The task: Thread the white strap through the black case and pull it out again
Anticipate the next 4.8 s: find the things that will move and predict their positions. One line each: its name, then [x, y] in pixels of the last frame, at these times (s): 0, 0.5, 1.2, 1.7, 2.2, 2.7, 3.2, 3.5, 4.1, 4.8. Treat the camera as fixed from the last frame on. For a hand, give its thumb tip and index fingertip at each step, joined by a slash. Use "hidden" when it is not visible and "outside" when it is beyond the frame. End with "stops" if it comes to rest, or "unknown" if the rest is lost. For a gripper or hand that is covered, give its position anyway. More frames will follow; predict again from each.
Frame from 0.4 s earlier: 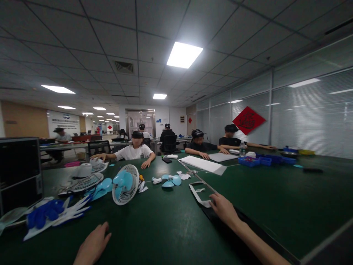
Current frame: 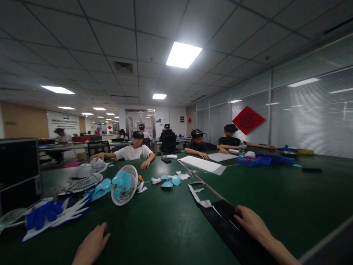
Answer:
black glossy case: [234, 231] [226, 242] [149, 242] [149, 240] [147, 239] stops
white strap: [196, 197] [196, 197] [196, 197] [196, 197] [196, 197] [195, 195] [196, 192] [194, 176] [148, 207] [143, 243]
left hand: [107, 234]/[107, 232] [107, 235]/[107, 231] [124, 229]/[124, 221] [134, 245]/[133, 222] [129, 241]/[127, 222] [130, 239]/[127, 222] [129, 239]/[127, 222] [129, 240]/[127, 222] [117, 207]/[123, 208] [129, 245]/[121, 253]
right hand: [236, 215]/[236, 215] [239, 235]/[237, 234] [155, 228]/[153, 222] [174, 238]/[169, 216] [168, 227]/[165, 210] [200, 203]/[201, 200] [203, 199]/[201, 201] [201, 187]/[198, 186] [172, 207]/[171, 213] [171, 233]/[171, 234]

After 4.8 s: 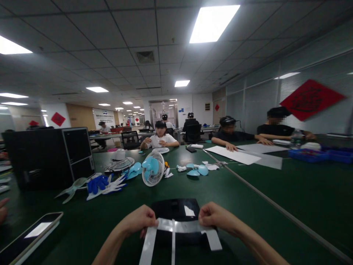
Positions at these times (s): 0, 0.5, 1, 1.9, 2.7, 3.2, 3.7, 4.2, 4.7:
left hand: [160, 223]/[154, 228] [161, 227]/[153, 231] [158, 229]/[153, 232] [163, 229]/[176, 232] [165, 230]/[175, 233] [166, 229]/[175, 232] [166, 231]/[173, 234] [153, 230]/[165, 232] [153, 235]/[159, 229]
right hand: [201, 223]/[202, 224] [199, 223]/[197, 224] [199, 222]/[196, 221] outside/[178, 241] outside/[174, 261] [177, 262]/[173, 254] [184, 236]/[180, 241] [202, 227]/[200, 231] [202, 223]/[203, 230]

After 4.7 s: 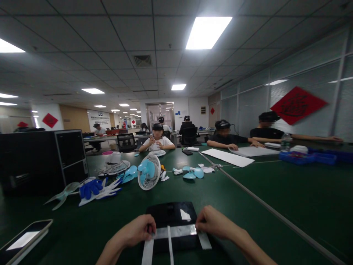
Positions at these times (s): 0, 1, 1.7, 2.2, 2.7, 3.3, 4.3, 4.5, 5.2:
black glossy case: [172, 224] [173, 228] [268, 232] [274, 236] [274, 236] [274, 236] [274, 236] [266, 232] [265, 218]
white strap: [169, 232] [173, 231] [255, 226] [256, 227] [256, 227] [246, 207] [211, 196] stops
left hand: [148, 240]/[155, 233] [129, 210]/[128, 205] stops
right hand: [197, 226]/[198, 233] [176, 204]/[175, 198] [269, 214]/[269, 218] [300, 251]/[309, 262] outside/[300, 264] [283, 238]/[279, 241] [224, 202]/[222, 199] [252, 208]/[250, 206] [277, 207]/[275, 208]

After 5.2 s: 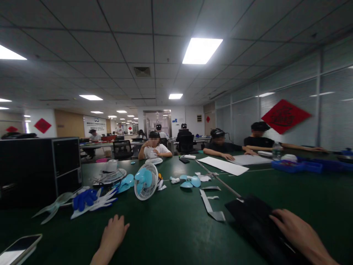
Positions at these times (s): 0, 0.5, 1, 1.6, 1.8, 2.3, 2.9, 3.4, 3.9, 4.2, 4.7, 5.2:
black glossy case: [259, 227] [187, 242] [166, 245] [168, 246] [167, 246] [170, 243] stops
white strap: [207, 203] [207, 203] [207, 203] [207, 203] [207, 203] [205, 198] [211, 198] [189, 187] [166, 210] [169, 233] [167, 250] [167, 251]
left hand: [126, 224]/[124, 220] [127, 225]/[123, 218] [150, 232]/[149, 218] [154, 251]/[154, 222] [153, 252]/[152, 222] [150, 246]/[150, 220] [150, 244]/[149, 219] [143, 210]/[142, 201] [148, 208]/[150, 214] [152, 235]/[149, 239] [148, 264]/[143, 263] [144, 262]/[140, 260]
right hand: [270, 216]/[269, 217] [192, 228]/[189, 227] [178, 232]/[173, 219] [189, 244]/[183, 220] [188, 243]/[183, 219] [200, 213]/[201, 206] [220, 204]/[218, 207] [202, 196]/[199, 198] [190, 217]/[188, 220] [194, 231]/[194, 232] [194, 244]/[191, 244] [194, 248]/[191, 245]

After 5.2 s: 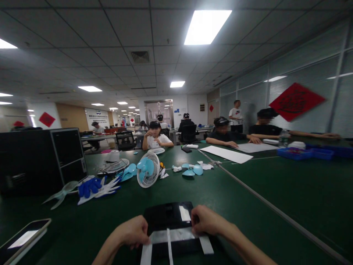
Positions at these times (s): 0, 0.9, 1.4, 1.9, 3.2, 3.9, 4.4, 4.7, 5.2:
black glossy case: [172, 228] [172, 228] [172, 228] [172, 228] [172, 228] [171, 229] [169, 229] [171, 227] [241, 219]
white strap: [169, 236] [168, 236] [169, 235] [169, 235] [169, 235] [169, 235] [168, 234] [170, 235] [229, 210]
left hand: [148, 244]/[144, 241] [158, 240]/[171, 242] [159, 239]/[169, 243] [162, 238]/[169, 245] [151, 240]/[156, 240] [145, 213]/[145, 216] [131, 210]/[127, 205] stops
right hand: [196, 232]/[193, 229] [178, 252]/[172, 258] outside/[176, 263] [170, 261]/[171, 259] [198, 236]/[192, 234] [189, 223]/[184, 220] [172, 214]/[167, 208] [171, 208]/[169, 201] [243, 201]/[241, 201]

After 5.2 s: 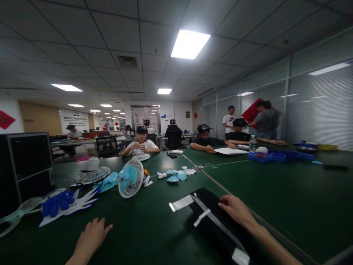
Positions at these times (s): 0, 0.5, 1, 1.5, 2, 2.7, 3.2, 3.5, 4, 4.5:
black glossy case: [216, 219] [233, 216] [237, 217] [237, 217] [237, 217] [237, 217] [235, 216] [234, 217] [209, 212] [159, 239]
white strap: [208, 212] [224, 210] [226, 210] [224, 210] [213, 180] [198, 189] [205, 187] stops
right hand: [220, 202]/[219, 203] [241, 204]/[240, 208] [247, 222]/[248, 229] [248, 233]/[245, 227] [232, 203]/[229, 203] [196, 199]/[195, 197] [238, 204]/[240, 205] [240, 204]/[241, 208] [211, 196]/[208, 196] [160, 223]/[159, 220]

